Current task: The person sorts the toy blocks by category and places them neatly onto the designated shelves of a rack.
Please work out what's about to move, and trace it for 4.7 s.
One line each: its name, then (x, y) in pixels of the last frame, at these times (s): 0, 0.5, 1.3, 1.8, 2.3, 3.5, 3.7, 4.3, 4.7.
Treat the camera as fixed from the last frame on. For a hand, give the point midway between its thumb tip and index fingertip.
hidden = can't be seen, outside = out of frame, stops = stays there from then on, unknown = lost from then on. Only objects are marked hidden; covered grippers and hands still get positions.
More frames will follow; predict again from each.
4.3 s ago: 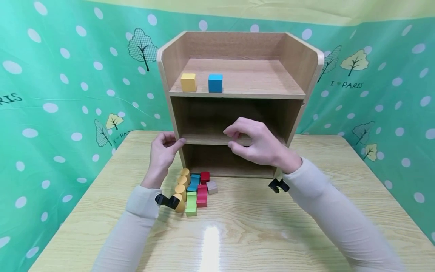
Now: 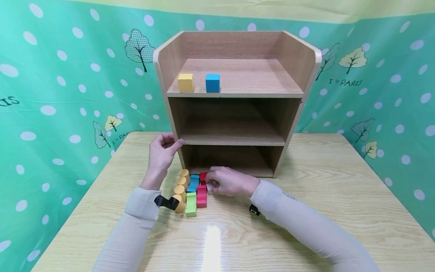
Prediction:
pale pinkish-white cube block: (211, 188) (212, 189) (214, 190) (214, 190) (215, 190) (222, 174) (223, 172) (227, 164) (231, 154)
right hand: (206, 190) (207, 192) (209, 192) (209, 192) (209, 191) (217, 177) (220, 175) (224, 166) (228, 154)

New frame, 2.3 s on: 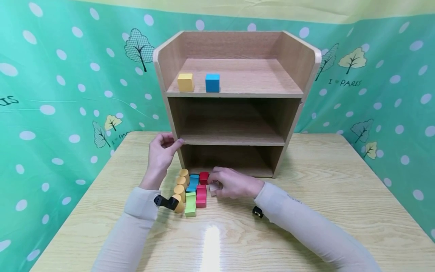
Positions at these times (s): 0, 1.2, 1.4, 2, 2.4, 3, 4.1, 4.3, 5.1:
pale pinkish-white cube block: (214, 190) (221, 174) (223, 172) (227, 164) (231, 154) (237, 135) (238, 95) (238, 90) (238, 84)
right hand: (208, 191) (217, 177) (219, 175) (224, 165) (228, 154) (235, 135) (238, 90) (237, 85) (236, 77)

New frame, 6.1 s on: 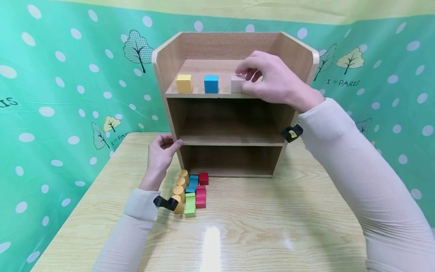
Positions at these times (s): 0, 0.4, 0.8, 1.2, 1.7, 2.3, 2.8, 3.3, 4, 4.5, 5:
right hand: (238, 77) (244, 78) (249, 83) (254, 88) (255, 103) (247, 125) (238, 139) (229, 147) (218, 158) (211, 166) (206, 173)

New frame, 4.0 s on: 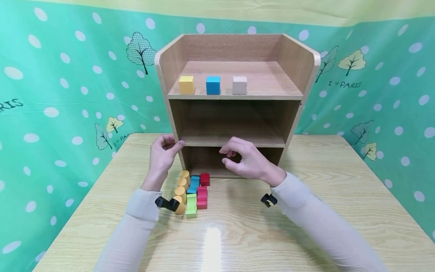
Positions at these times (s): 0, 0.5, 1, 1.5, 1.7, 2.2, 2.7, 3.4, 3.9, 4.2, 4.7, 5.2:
right hand: (220, 159) (212, 167) (207, 173) (206, 177) (205, 177) (203, 179) (201, 181) (202, 182) (203, 183) (202, 184) (206, 184) (208, 184)

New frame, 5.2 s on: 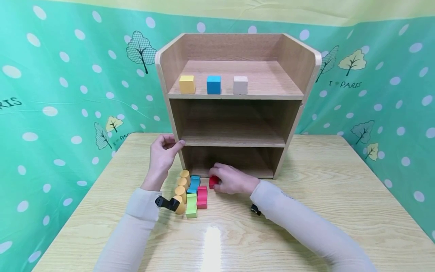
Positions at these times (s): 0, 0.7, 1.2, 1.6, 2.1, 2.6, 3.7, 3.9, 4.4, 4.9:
red cube block: (213, 182) (214, 182) (215, 181) (216, 180) (219, 178) (227, 177) (245, 166) (248, 163) (257, 155) (264, 142)
right hand: (208, 184) (209, 185) (209, 182) (211, 182) (214, 181) (223, 180) (240, 168) (243, 167) (253, 157) (262, 144)

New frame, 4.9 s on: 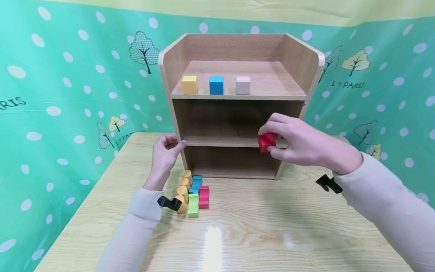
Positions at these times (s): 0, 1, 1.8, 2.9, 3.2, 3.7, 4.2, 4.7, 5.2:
red cube block: (266, 142) (279, 97) (272, 85) stops
right hand: (264, 145) (277, 94) (269, 82) (267, 80) (273, 79) (279, 84) (284, 91) (279, 104) (272, 117)

